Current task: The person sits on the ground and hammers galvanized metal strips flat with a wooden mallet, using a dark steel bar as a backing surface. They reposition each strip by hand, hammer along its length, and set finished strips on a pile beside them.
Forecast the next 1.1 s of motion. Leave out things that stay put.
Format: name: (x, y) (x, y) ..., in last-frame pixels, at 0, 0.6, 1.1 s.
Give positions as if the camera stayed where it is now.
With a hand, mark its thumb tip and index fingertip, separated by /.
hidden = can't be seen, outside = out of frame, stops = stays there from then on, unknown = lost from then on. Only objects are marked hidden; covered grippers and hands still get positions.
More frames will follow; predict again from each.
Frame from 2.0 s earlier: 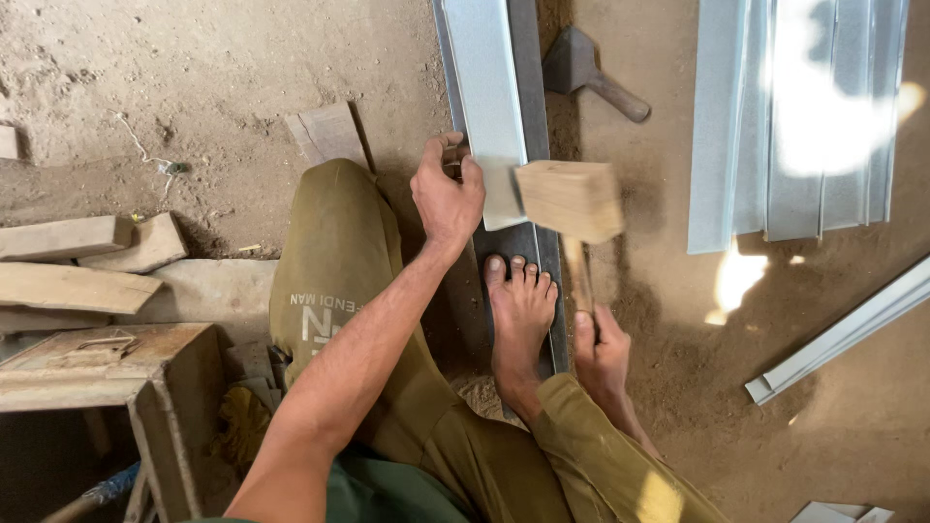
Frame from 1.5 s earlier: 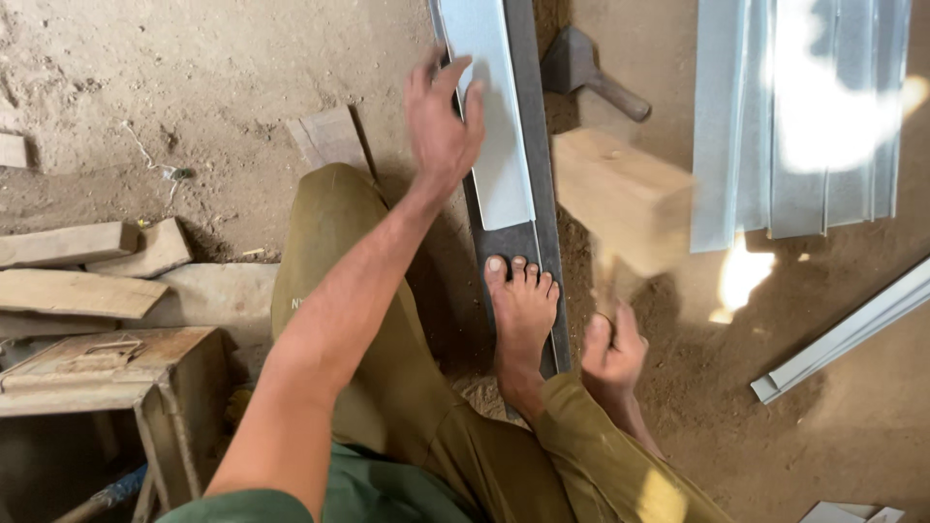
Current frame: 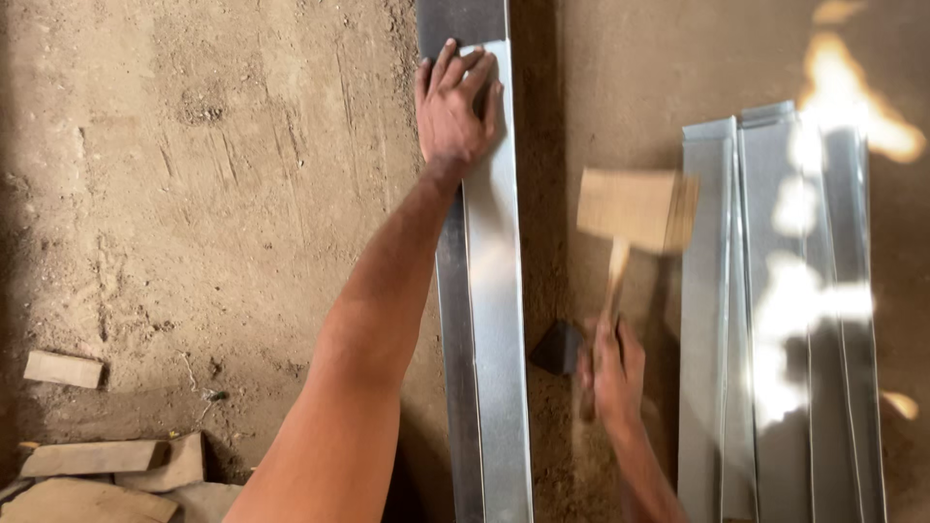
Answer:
wooden mallet: (632, 221) (667, 72) (727, 54)
galvanized metal strip: (496, 298) (494, 257) (496, 264)
left hand: (502, 71)/(497, 38) (486, 113)/(493, 84) (477, 118)/(483, 76)
right hand: (610, 330)/(589, 332) (599, 188)/(580, 222) (633, 188)/(604, 218)

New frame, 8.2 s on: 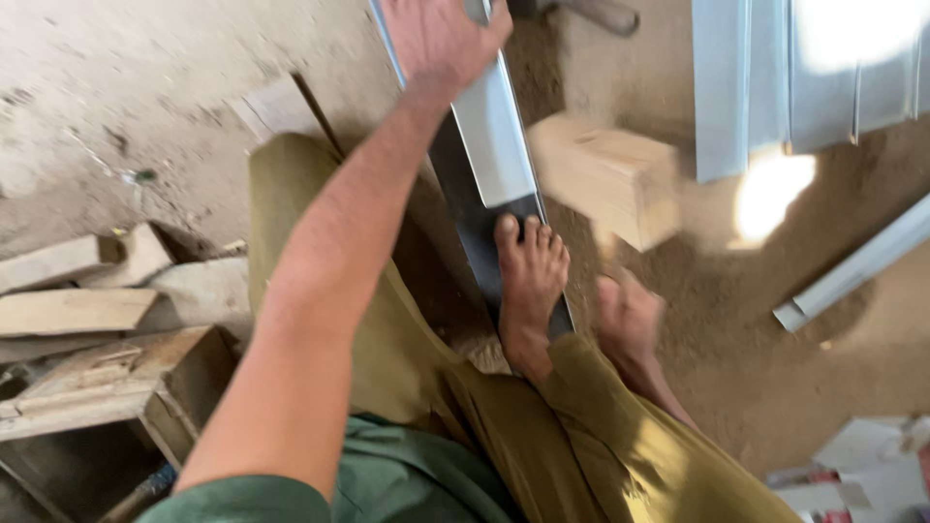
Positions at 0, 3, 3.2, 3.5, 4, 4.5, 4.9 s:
wooden mallet: (606, 192) outside outside outside hidden outside outside
right hand: (615, 278)/(606, 293) outside outside outside outside outside outside

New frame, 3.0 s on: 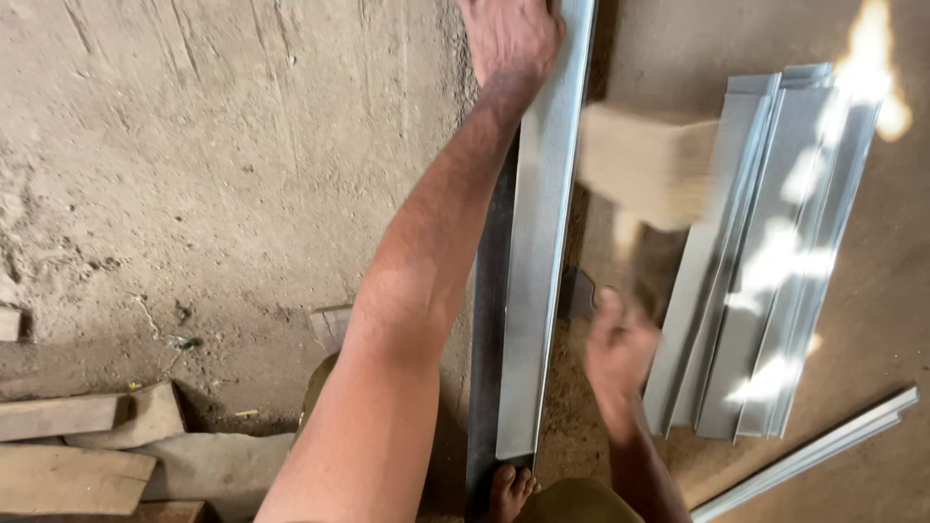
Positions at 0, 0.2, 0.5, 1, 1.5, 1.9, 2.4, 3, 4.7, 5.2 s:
wooden mallet: (644, 177) (733, 260) (731, 185) outside outside (767, 155) (588, 408) (546, 424) (524, 469) (540, 501)
galvanized metal strip: hidden (542, 212) (540, 202) (540, 202) (540, 206) (533, 217) (510, 215) (503, 239) hidden hidden
right hand: (608, 303)/(595, 321) (636, 293)/(616, 288) (643, 254)/(624, 265) (696, 219)/(651, 222) (629, 162)/(620, 170) (655, 282)/(639, 283) (507, 415)/(504, 417) (530, 501)/(521, 511) outside outside

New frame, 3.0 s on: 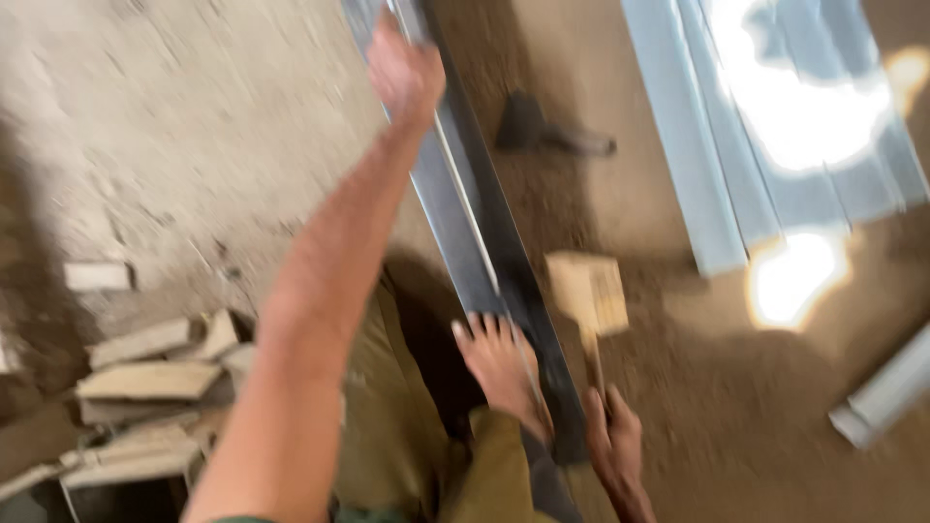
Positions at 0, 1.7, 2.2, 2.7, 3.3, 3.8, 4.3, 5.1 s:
wooden mallet: (587, 302) (570, 351) (596, 378) (608, 334) (594, 283) (596, 295) (540, 250) (620, 286)
galvanized metal strip: (429, 102) hidden hidden (484, 210) (486, 235) (484, 228) (483, 221) (480, 212)
right hand: (594, 388)/(593, 408) (592, 436)/(596, 450) (592, 432)/(594, 448) (586, 403)/(587, 410) (580, 374)/(581, 387) (576, 373)/(580, 391) (562, 349)/(563, 355) (625, 360)/(638, 379)

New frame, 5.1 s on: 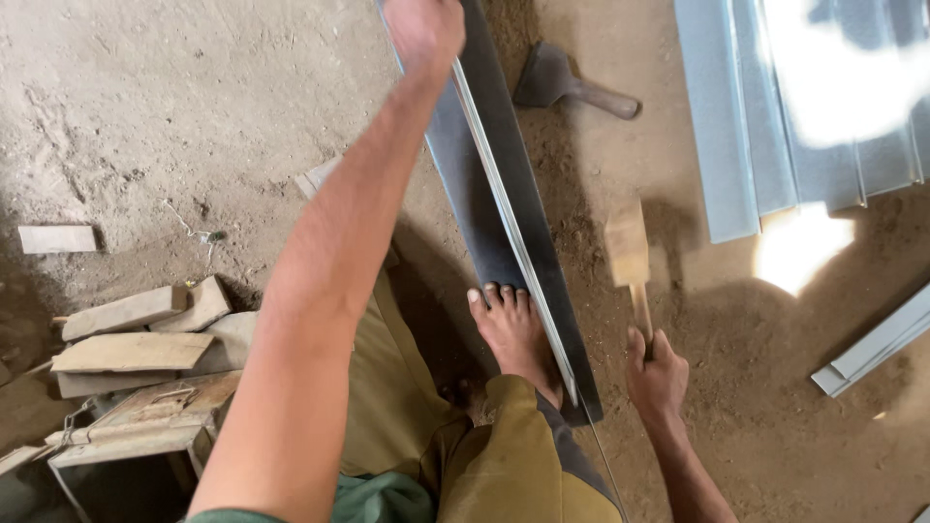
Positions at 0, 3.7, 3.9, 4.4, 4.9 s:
galvanized metal strip: (491, 174) (488, 172) (497, 193) (514, 225) (518, 233)
wide-bladed steel chisel: (570, 86) (581, 326) (595, 344) (604, 315) (584, 303)
left hand: (444, 4)/outside (455, 82)/(433, 31) (470, 116)/(447, 58) (496, 199)/(469, 132) unknown
right hand: (630, 328)/(640, 346) (593, 330)/(603, 334) (594, 320)/(600, 334) (596, 293)/(595, 310) (586, 292)/(593, 314)

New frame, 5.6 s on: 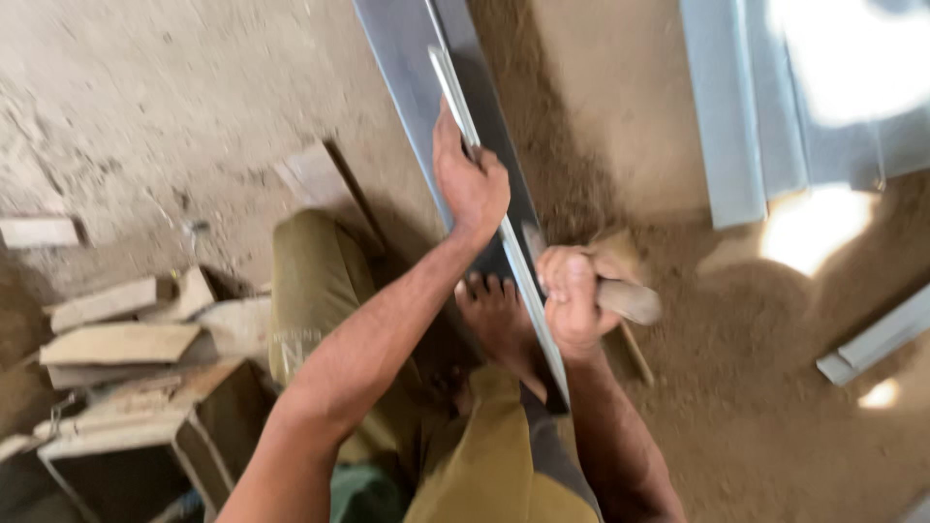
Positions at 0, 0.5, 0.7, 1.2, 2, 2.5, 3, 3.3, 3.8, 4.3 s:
galvanized metal strip: (507, 232) (518, 259) (512, 258) (509, 250) (528, 288) (530, 275) (544, 249) (529, 175) (513, 135) (508, 127)
wide-bladed steel chisel: (578, 283) (565, 269) (563, 247) (557, 173) (497, 83) (580, 32) (594, 20) stops
left hand: (472, 159)/(450, 97) (478, 182)/(451, 125) (478, 183)/(449, 123) (474, 182)/(449, 122) (475, 180)/(449, 125) (482, 167)/(445, 108) (503, 137)/(454, 70) (528, 133)/(517, 102) (514, 114)/(503, 80) (496, 119)/(494, 84)
right hand: (566, 260)/(570, 282) (566, 257)/(573, 283) (557, 226)/(561, 254) (543, 143)/(551, 178) (507, 35)/(518, 75) outside/(580, 5) (553, 338)/(583, 295) (522, 212)/(533, 172) (509, 171)/(515, 140) (520, 170)/(529, 142)

